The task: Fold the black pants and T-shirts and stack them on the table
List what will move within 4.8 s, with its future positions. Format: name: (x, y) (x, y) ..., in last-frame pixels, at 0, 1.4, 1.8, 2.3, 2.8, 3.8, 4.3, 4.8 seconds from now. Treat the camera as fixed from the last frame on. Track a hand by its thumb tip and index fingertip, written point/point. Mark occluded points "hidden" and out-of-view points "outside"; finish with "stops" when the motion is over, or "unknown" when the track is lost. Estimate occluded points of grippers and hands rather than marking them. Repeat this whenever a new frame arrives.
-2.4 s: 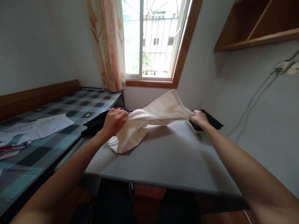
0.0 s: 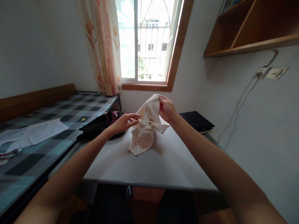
white T-shirt: (147, 124) (151, 132) (115, 111) (112, 135) (112, 131) (105, 129) stops
black pants: (197, 121) (197, 121) (197, 121) (197, 121) (194, 120) (150, 115) (147, 136) (145, 141)
left hand: (138, 121)/(140, 115) (154, 127)/(151, 120) (110, 95)/(102, 87) (119, 130)/(115, 116) (118, 125)/(112, 116) (143, 128)/(138, 113) (143, 123)/(146, 118) (147, 124)/(146, 119)
right hand: (157, 93)/(158, 98) (152, 78)/(147, 87) (168, 98)/(168, 99) (178, 117)/(177, 116) (188, 131)/(193, 122) unknown

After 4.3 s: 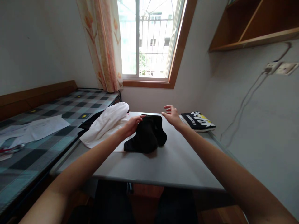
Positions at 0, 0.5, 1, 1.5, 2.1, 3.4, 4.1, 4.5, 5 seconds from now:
black pants: (147, 134) hidden (145, 141) (150, 153) hidden (159, 141) (131, 136) (115, 121) (117, 120)
left hand: (144, 120)/(147, 116) (148, 122)/(147, 116) (125, 119)/(128, 117) (143, 134)/(142, 129) (124, 112)/(126, 110) (141, 118)/(144, 116) (123, 92)/(118, 83) (116, 112)/(110, 99) (117, 123)/(113, 112)
right hand: (162, 114)/(163, 110) (150, 127)/(145, 119) (171, 125)/(166, 127) (160, 134)/(157, 134) (165, 120)/(163, 120) (166, 110)/(164, 113) (164, 99)/(164, 102) (176, 114)/(175, 116) (193, 130)/(198, 126)

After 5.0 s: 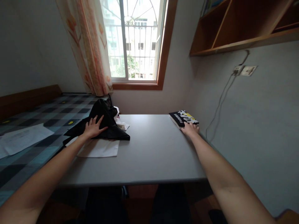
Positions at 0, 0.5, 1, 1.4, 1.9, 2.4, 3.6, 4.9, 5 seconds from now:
black pants: (103, 123) (97, 125) stops
black T-shirt with white and yellow print: (184, 118) (184, 118) (182, 118) (150, 113) (135, 129) (135, 135) (141, 133) (136, 147) (136, 147)
left hand: (107, 126)/(102, 115) (107, 126)/(103, 117) (102, 125)/(103, 126) (129, 130)/(129, 124) (136, 129)/(135, 123) (136, 128)/(136, 126) (124, 139)/(128, 142) (121, 132)/(120, 133) (122, 132)/(121, 133)
right hand: (181, 127)/(185, 123) (177, 125)/(180, 123) (183, 118)/(182, 118) (162, 99)/(161, 104) (148, 106)/(149, 107) (143, 120)/(139, 119) (147, 115)/(147, 116) (149, 138)/(142, 129) (149, 135)/(145, 131)

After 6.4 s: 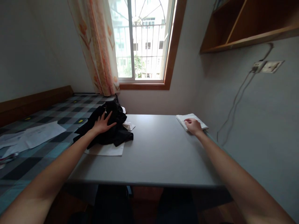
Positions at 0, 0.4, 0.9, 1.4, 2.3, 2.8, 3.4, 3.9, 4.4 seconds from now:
cream pants: (192, 121) (191, 122) (165, 125) (156, 133) (156, 134) (159, 133) (153, 129) (156, 127) (158, 129)
left hand: (117, 122)/(111, 111) (117, 124)/(112, 113) (128, 124)/(127, 116) (147, 146)/(149, 140) (122, 135)/(121, 128) (138, 143)/(140, 141) (129, 133)/(129, 131) (153, 125)/(151, 115) (147, 127)/(147, 121)
right hand: (185, 122)/(184, 121) (185, 129)/(189, 124) (172, 121)/(170, 121) (177, 129)/(177, 126) (192, 130)/(193, 124) (155, 133)/(152, 125) (171, 111)/(171, 108) (165, 93)/(162, 97) (181, 87)/(180, 88)

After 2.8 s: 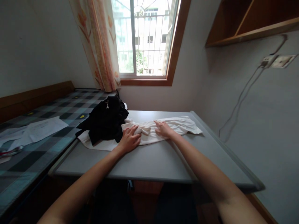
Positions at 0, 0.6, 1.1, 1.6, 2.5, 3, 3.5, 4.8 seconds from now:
cream pants: (161, 129) (156, 125) (159, 122) (161, 125) (146, 128) (101, 106) hidden (105, 118)
left hand: (140, 139)/(141, 137) (130, 129)/(130, 127) (155, 121)/(154, 111) (149, 122)/(149, 117) (137, 109)/(142, 113) (97, 74)/(90, 72) unknown
right hand: (156, 129)/(154, 121) (174, 107)/(173, 104) (169, 87)/(165, 92) (186, 81)/(184, 83) (159, 89)/(161, 90) (165, 106)/(165, 105) (165, 123)/(165, 124) (175, 125)/(174, 129)

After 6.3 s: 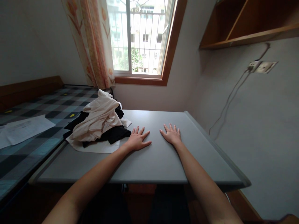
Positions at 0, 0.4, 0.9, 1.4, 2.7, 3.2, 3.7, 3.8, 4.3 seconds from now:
cream pants: (98, 118) (98, 118) (98, 118) (98, 118) (141, 111) (138, 126) (162, 124) (171, 126) (151, 133)
left hand: (151, 143)/(150, 132) (151, 143)/(150, 132) (152, 143)/(149, 132) (150, 142)/(148, 132) (138, 100)/(135, 98) (148, 127)/(147, 123) (141, 126)/(141, 120) (146, 128)/(146, 123) (145, 126)/(144, 126)

